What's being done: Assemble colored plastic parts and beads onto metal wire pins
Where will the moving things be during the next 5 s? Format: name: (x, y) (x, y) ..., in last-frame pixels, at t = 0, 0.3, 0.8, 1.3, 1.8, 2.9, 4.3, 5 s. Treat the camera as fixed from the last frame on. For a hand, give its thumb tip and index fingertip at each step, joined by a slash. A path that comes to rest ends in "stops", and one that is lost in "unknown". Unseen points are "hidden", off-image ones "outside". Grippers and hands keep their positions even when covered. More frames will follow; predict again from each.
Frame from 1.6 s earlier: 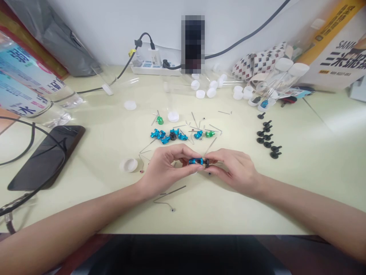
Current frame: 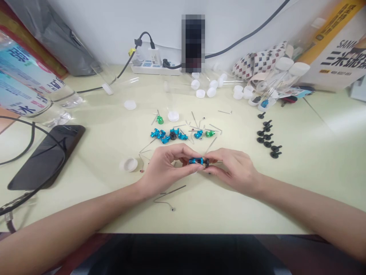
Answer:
blue and black plastic part assembly on a metal pin: (199, 162) (199, 162) (199, 162) (199, 161) (199, 161) (199, 162) (196, 155) (195, 156)
right hand: (207, 171)/(205, 160) (206, 173)/(205, 161) (206, 173)/(205, 160) (206, 174)/(206, 160) (206, 174)/(207, 160) (206, 173)/(205, 161) (206, 163)/(203, 155) (207, 163)/(203, 155)

